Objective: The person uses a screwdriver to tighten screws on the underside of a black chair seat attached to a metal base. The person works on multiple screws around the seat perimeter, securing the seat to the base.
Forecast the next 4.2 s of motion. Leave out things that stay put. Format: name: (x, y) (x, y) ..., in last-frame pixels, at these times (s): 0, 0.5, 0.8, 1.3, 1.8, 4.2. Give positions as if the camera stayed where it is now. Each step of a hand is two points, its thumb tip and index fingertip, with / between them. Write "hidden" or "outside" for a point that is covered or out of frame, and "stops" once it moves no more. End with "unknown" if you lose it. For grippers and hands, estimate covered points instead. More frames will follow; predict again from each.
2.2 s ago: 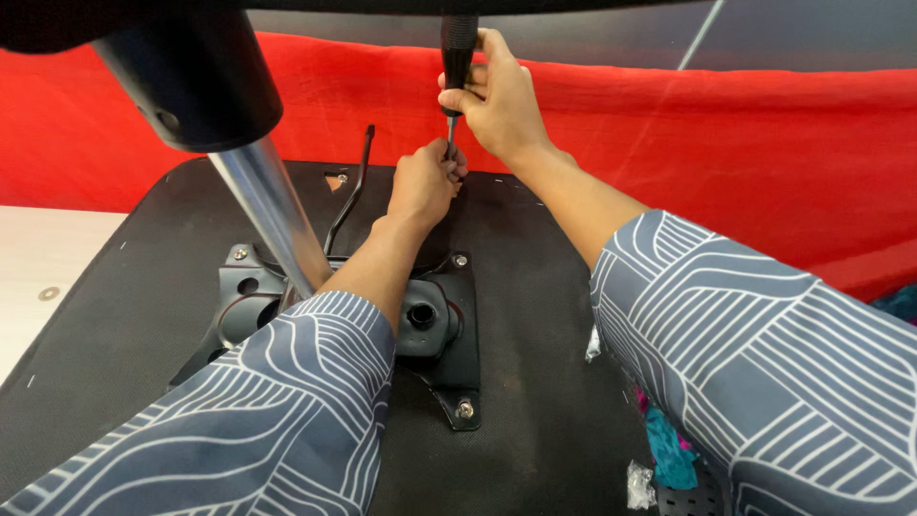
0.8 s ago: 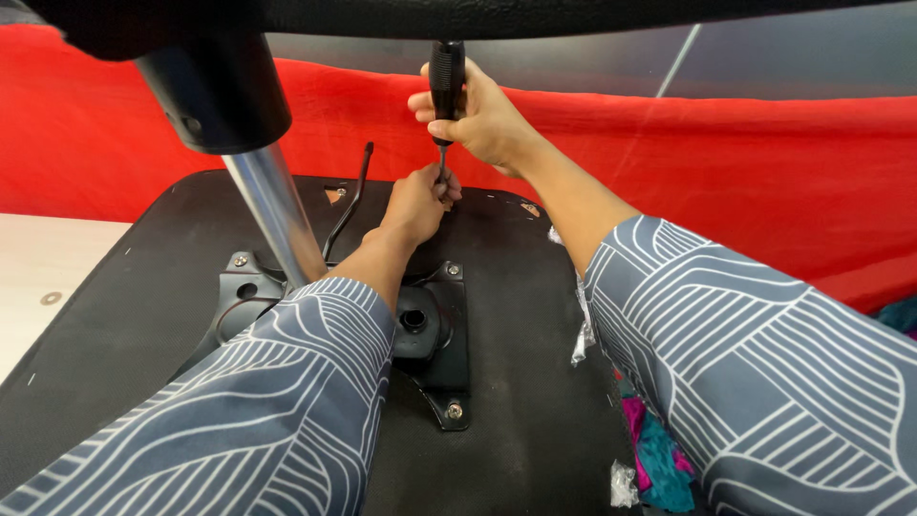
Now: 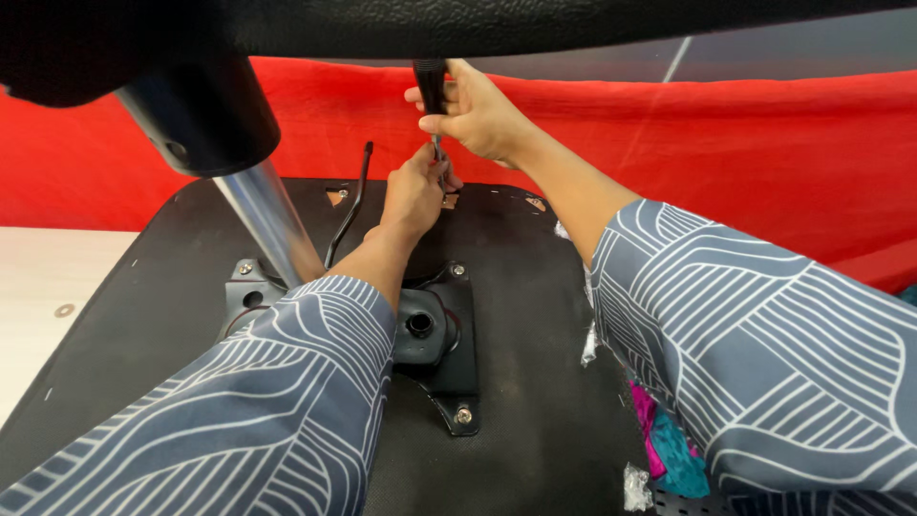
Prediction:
black-handled screwdriver: (433, 103) (444, 108) (445, 105) (499, 228) (549, 323) outside
silver screw: hidden hidden hidden (277, 474) (298, 453) (538, 244)
left hand: (442, 162)/(451, 166) (444, 161)/(453, 165) (453, 190)/(439, 152) (429, 401)/(455, 388) (299, 446)/(295, 425) (540, 247)/(541, 232)
right hand: (428, 127)/(423, 77) (424, 110)/(440, 84) (422, 115)/(439, 88) (453, 234)/(476, 220) (493, 309)/(527, 313) outside

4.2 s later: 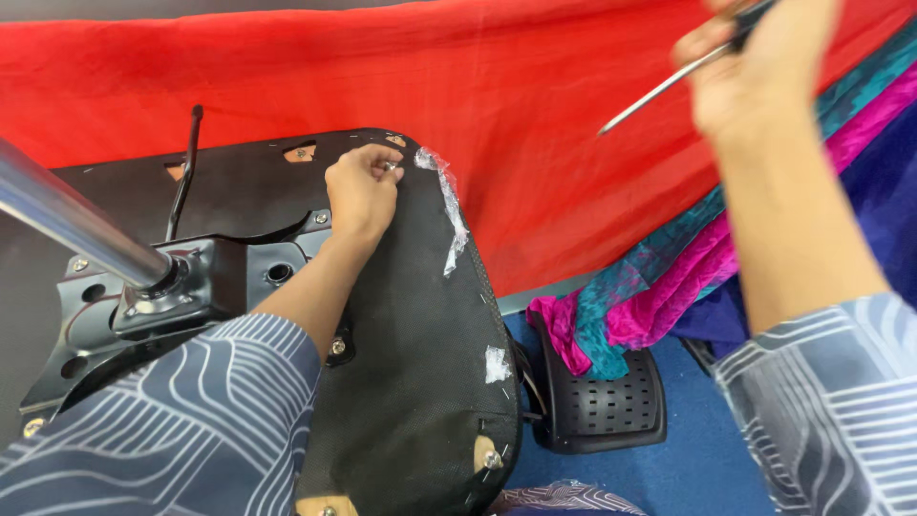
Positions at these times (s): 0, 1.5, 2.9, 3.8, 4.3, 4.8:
black-handled screwdriver: (734, 40) (483, 31) outside (452, 9) (451, 1) (435, 8)
silver screw: (390, 166) (386, 120) (419, 108) hidden hidden hidden
left hand: (400, 171)/(397, 154) (395, 124)/(391, 114) (414, 111)/(412, 104) stops
right hand: outside outside outside (432, 13)/outside (430, 9)/outside (412, 13)/outside

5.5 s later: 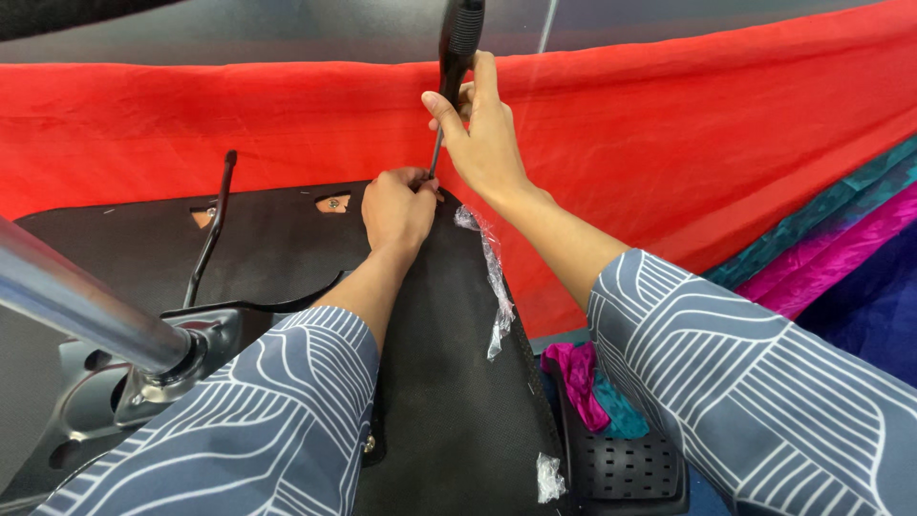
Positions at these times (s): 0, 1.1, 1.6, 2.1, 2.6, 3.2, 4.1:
black-handled screwdriver: (450, 86) (489, 110) (435, 90) (454, 84) (445, 80) (451, 82) (444, 86)
right hand: (427, 96)/(454, 60) (470, 104)/(505, 87) (414, 99)/(437, 73) (442, 98)/(455, 63) (434, 88)/(440, 61) (417, 91)/(451, 62) (414, 97)/(440, 54)

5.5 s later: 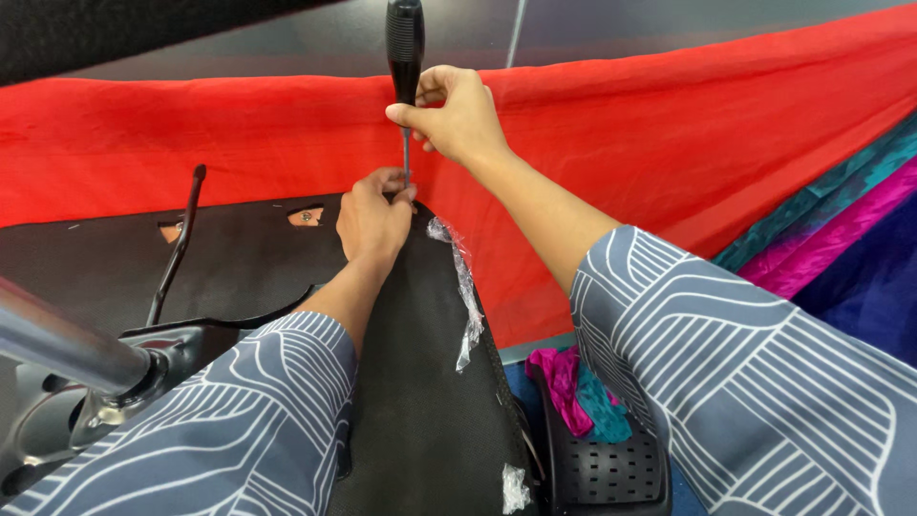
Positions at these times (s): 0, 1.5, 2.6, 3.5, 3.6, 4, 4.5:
black-handled screwdriver: (405, 95) (398, 107) (413, 103) (418, 105) (420, 101) (414, 112) (401, 111)
right hand: (393, 109)/(410, 97) (390, 119)/(410, 94) (409, 116)/(415, 82) (401, 119)/(425, 96) (407, 119)/(424, 88) (393, 138)/(422, 113) (381, 129)/(402, 114)

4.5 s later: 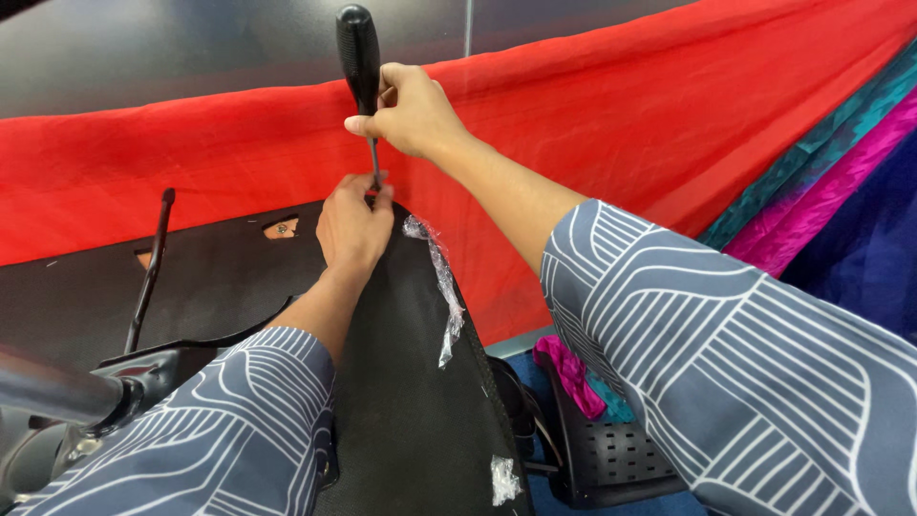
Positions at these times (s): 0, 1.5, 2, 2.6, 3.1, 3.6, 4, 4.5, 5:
black-handled screwdriver: (367, 103) (383, 106) (418, 113) (395, 108) (405, 105) (393, 107) (388, 110) (347, 119) (367, 112)
right hand: (348, 124)/(368, 106) (361, 121)/(371, 84) (393, 128)/(414, 122) (380, 116)/(381, 104) (391, 116)/(398, 71) (376, 119)/(391, 58) (370, 137)/(391, 106) (336, 148)/(343, 114) (347, 121)/(361, 106)

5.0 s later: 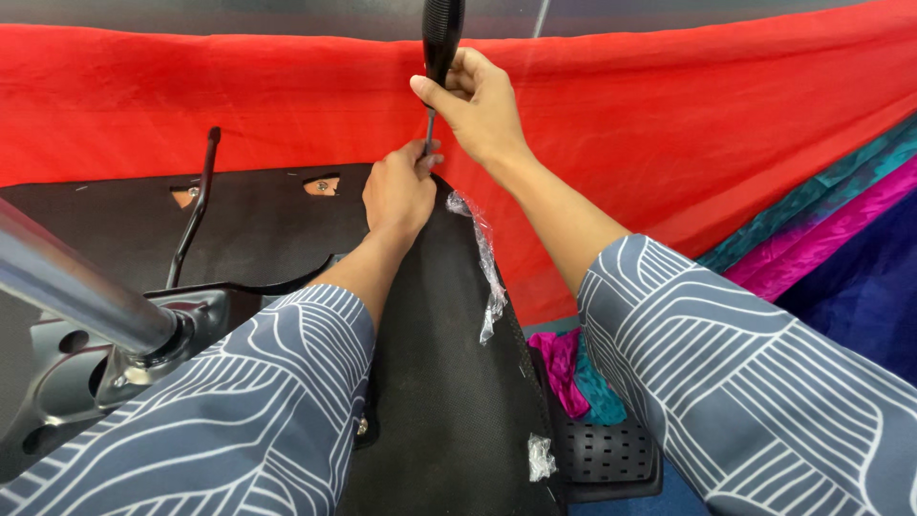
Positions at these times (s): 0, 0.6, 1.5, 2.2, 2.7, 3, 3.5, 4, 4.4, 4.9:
black-handled screwdriver: (436, 77) (440, 80) (450, 66) (439, 66) (444, 73) (453, 78) (441, 83) (442, 77) (458, 82) (445, 81)
left hand: (430, 154)/(434, 143) (432, 156)/(431, 146) (425, 146)/(428, 140) (423, 144)/(428, 134) (425, 145)/(436, 135) (434, 152)/(436, 131) (446, 145)/(433, 137) (446, 146)/(438, 137) (448, 144)/(446, 128) (435, 148)/(437, 134)
right hand: (416, 82)/(430, 71) (416, 89)/(433, 61) (430, 69)/(465, 60) (427, 75)/(430, 44) (431, 81)/(441, 30) (429, 91)/(457, 62) (418, 100)/(451, 84) (430, 94)/(453, 68) (439, 85)/(471, 51) (437, 91)/(457, 53)

